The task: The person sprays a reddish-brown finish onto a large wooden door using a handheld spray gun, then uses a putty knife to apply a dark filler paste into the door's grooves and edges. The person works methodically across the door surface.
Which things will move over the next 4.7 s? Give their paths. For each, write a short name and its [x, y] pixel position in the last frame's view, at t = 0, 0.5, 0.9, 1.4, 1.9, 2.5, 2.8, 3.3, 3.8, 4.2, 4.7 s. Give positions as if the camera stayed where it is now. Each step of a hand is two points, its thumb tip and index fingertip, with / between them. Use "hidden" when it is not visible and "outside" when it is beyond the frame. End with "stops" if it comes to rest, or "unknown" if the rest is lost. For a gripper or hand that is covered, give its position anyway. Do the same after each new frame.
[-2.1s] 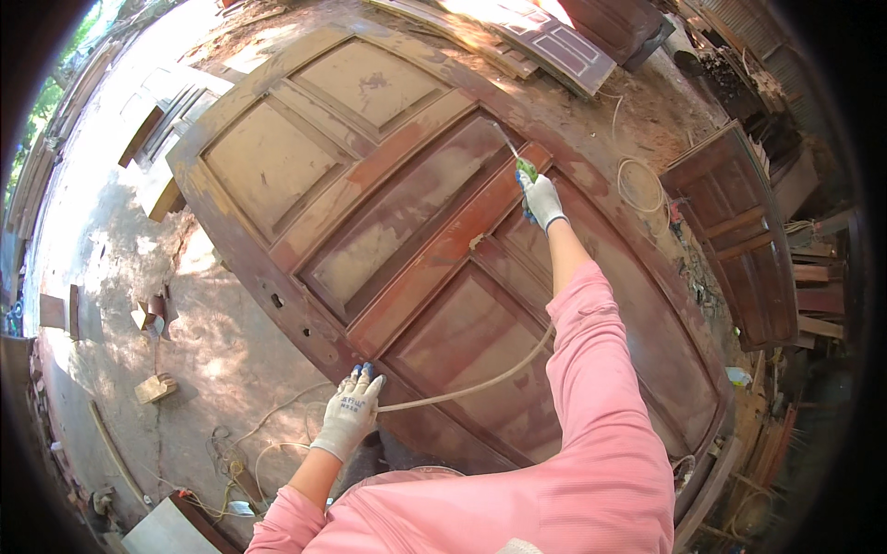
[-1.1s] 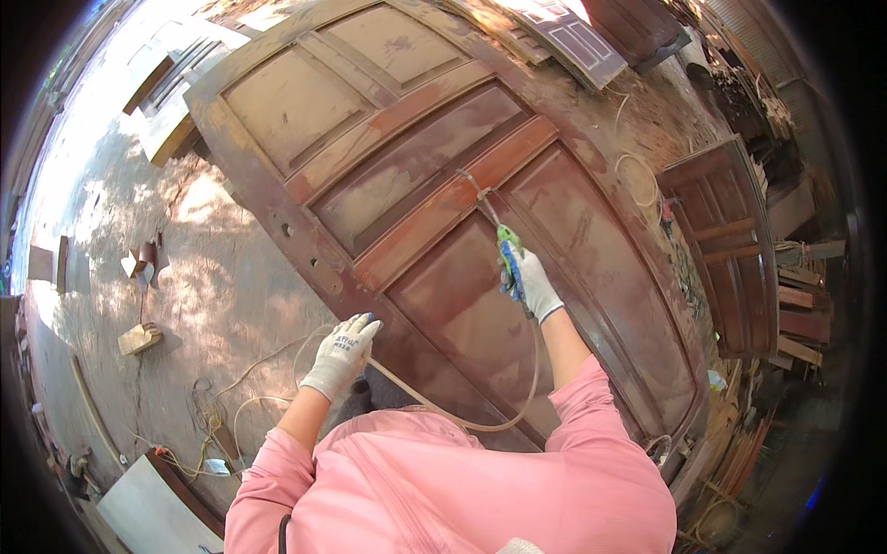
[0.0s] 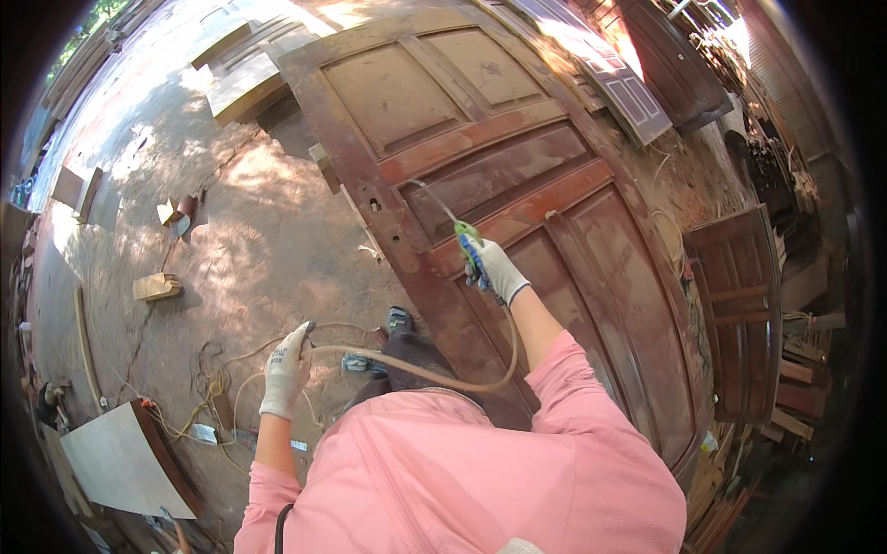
green air spray gun with long metal nozzle: [467, 237] [430, 217] [406, 181] [391, 154] [378, 131] [360, 104] [406, 160] [455, 210] [504, 193] [514, 188] [549, 160]
beige air hose: [437, 377] [414, 366] [395, 329] [392, 303] [422, 280] [431, 247] [435, 305] [426, 294] [437, 322] [442, 324] [461, 292]
left hand: [308, 340]/[310, 324] [298, 324]/[302, 308] [289, 287]/[292, 273] [307, 260]/[314, 244] [366, 213]/[372, 192] [365, 201]/[366, 187] [362, 204]/[365, 186] [374, 211]/[379, 189] [377, 212]/[384, 193] [375, 211]/[383, 193] [370, 215]/[379, 194]
right hand: [469, 231]/[467, 251] [428, 222]/[435, 233] [402, 187]/[415, 193] [385, 160]/[398, 168] [375, 145]/[389, 144] [360, 111]/[379, 112] [400, 165]/[418, 169] [448, 217]/[461, 225] [494, 194]/[507, 207] [503, 188]/[513, 203] [539, 158]/[544, 175]

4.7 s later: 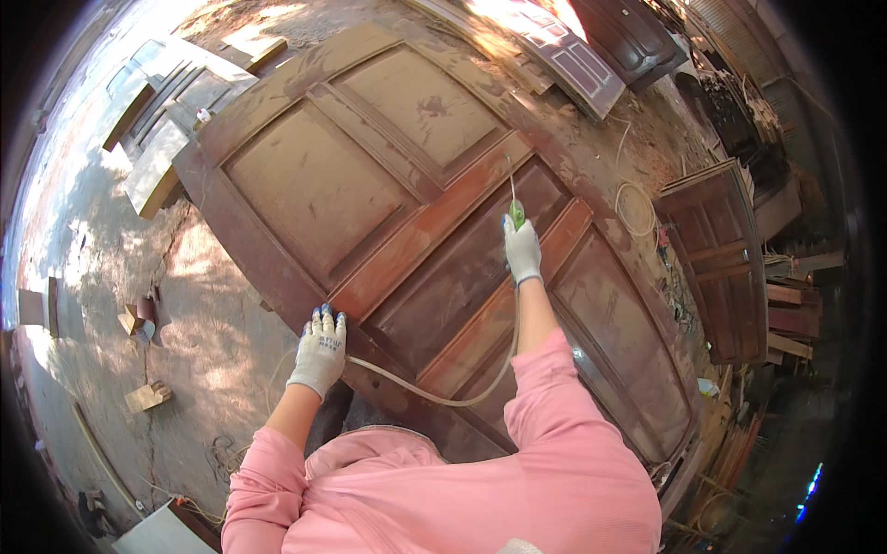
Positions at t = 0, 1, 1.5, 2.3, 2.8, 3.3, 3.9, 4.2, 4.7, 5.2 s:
green air spray gun with long metal nozzle: [516, 213] [490, 145] [456, 111] [448, 124] [505, 216] [515, 222] [446, 222] [455, 237] [469, 281] [366, 179]
beige air hose: [450, 402] [452, 361] [448, 365] [442, 372] [459, 409] [470, 396] [449, 407] [455, 434] [402, 431] [418, 374]
right hand: [504, 216]/[511, 229] [484, 140]/[485, 159] [456, 103]/[451, 124] [443, 121]/[438, 141] [502, 214]/[496, 236] [511, 220]/[507, 242] [445, 223]/[448, 247] [445, 246]/[444, 270] [457, 287]/[454, 308] [355, 177]/[358, 198]

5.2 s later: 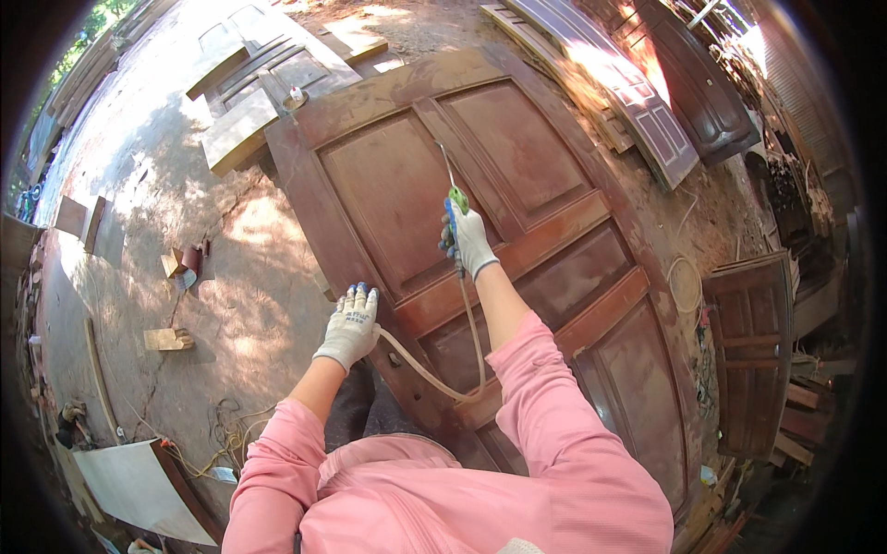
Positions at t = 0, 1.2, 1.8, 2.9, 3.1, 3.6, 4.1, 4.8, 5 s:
green air spray gun with long metal nozzle: [457, 202] [404, 178] [367, 199] [461, 159] [468, 155] [493, 137] [522, 121] [511, 102] [502, 105]
beige air hose: [457, 396] [420, 381] [414, 396] [431, 371] [435, 364] [448, 337] [462, 253] [458, 232] [463, 251]
left hand: [376, 327]/[370, 290] [349, 306]/[357, 277] [350, 306]/[359, 276] [345, 308]/[355, 279] [347, 309]/[353, 278] [343, 309]/[349, 280] [341, 313]/[347, 284] [355, 314]/[358, 288] [352, 313]/[357, 288]
right hand: [448, 199]/[445, 218] [396, 177]/[402, 196] [359, 207]/[368, 221] [453, 157]/[456, 176] [460, 156]/[465, 173] [484, 136]/[488, 155] [514, 118]/[511, 136] [503, 98]/[501, 116] [496, 101]/[494, 120]

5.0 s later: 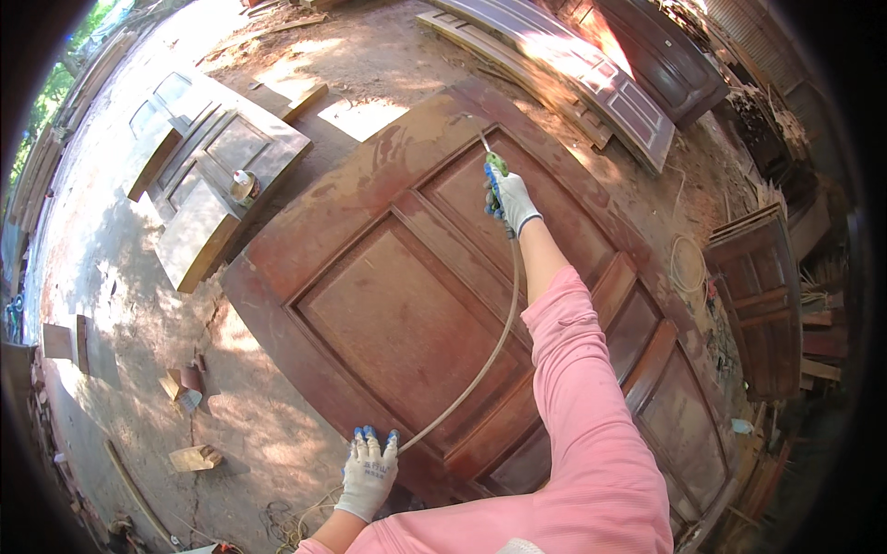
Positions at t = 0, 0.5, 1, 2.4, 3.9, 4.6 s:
green air spray gun with long metal nozzle: [495, 165] [487, 160] [465, 158] [522, 193] [399, 272] [428, 293]
beige air hose: [489, 361] [485, 356] [479, 354] [508, 375] [463, 420] [459, 442]
right hand: [486, 162]/[487, 185] [477, 156]/[479, 180] [457, 156]/[460, 180] [521, 186]/[514, 211] [388, 272]/[399, 295] [415, 295]/[421, 314]

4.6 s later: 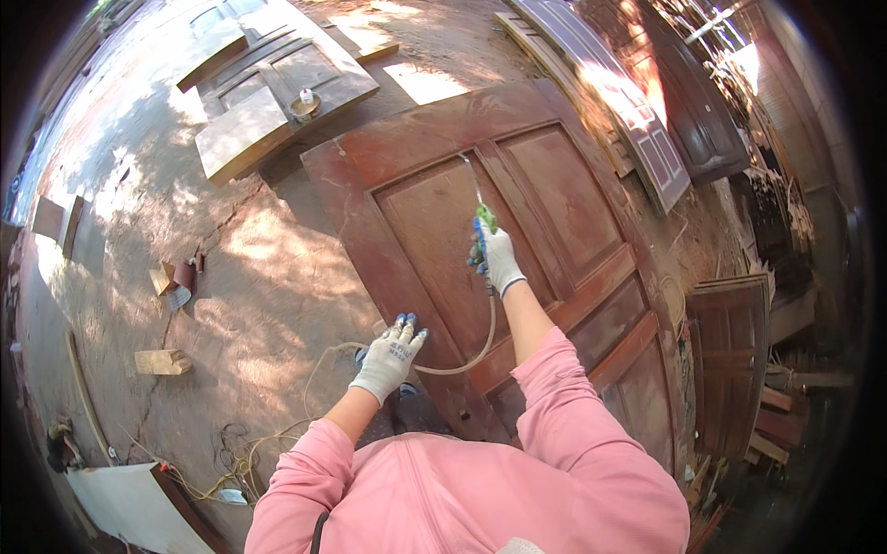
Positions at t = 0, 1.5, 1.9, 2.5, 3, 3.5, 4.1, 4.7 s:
green air spray gun with long metal nozzle: [484, 220] [548, 389] [573, 382] [564, 412] [609, 395] [639, 350] [630, 305] [614, 290]
beige air hose: [474, 360] [445, 456] [460, 476] [486, 500] [512, 494] [501, 459] [487, 453] [472, 424]
left hand: [407, 351]/[423, 330] [322, 437]/[320, 423] [334, 439]/[335, 428] [359, 446]/[359, 436] [408, 456]/[408, 444] [375, 450]/[376, 433] [379, 443]/[378, 432] [315, 388]/[316, 377]
right hand: [475, 218]/[471, 237] [538, 397]/[529, 409] [566, 385]/[558, 392] [559, 421]/[566, 421] [611, 400]/[621, 402] [637, 355]/[643, 360] [623, 311]/[629, 317] [607, 287]/[601, 304]

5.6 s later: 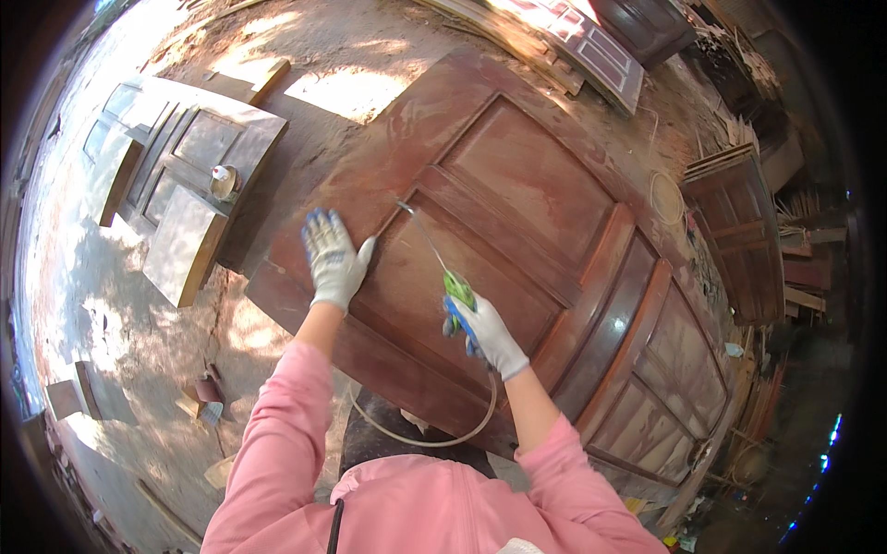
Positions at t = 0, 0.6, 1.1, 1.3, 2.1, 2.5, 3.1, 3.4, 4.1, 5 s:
green air spray gun with long metal nozzle: [457, 291] [477, 325] [492, 309] [507, 313] [514, 182] [520, 210] [435, 308] [422, 354] [538, 392] [573, 382]
beige air hose: [437, 443] [419, 453] [404, 435] [406, 433] [440, 308] [457, 354] [423, 441] [391, 439] [442, 472] [483, 489]
left hand: [368, 238]/[327, 210] [338, 254]/[301, 226] [449, 169]/[442, 133] [424, 122]/[404, 92] [464, 78]/[453, 58] [444, 104]/[441, 82] [317, 208]/[308, 181] [275, 269]/[258, 248] [467, 339]/[460, 302] [482, 252]/[465, 219]
right hand: [452, 298]/[448, 304] [467, 330]/[462, 338] [482, 312]/[470, 319] [499, 316]/[485, 323] [504, 174]/[490, 193] [513, 208]/[499, 224] [430, 312]/[428, 325] [419, 358]/[422, 367] [532, 400]/[526, 408] [567, 390]/[558, 398]

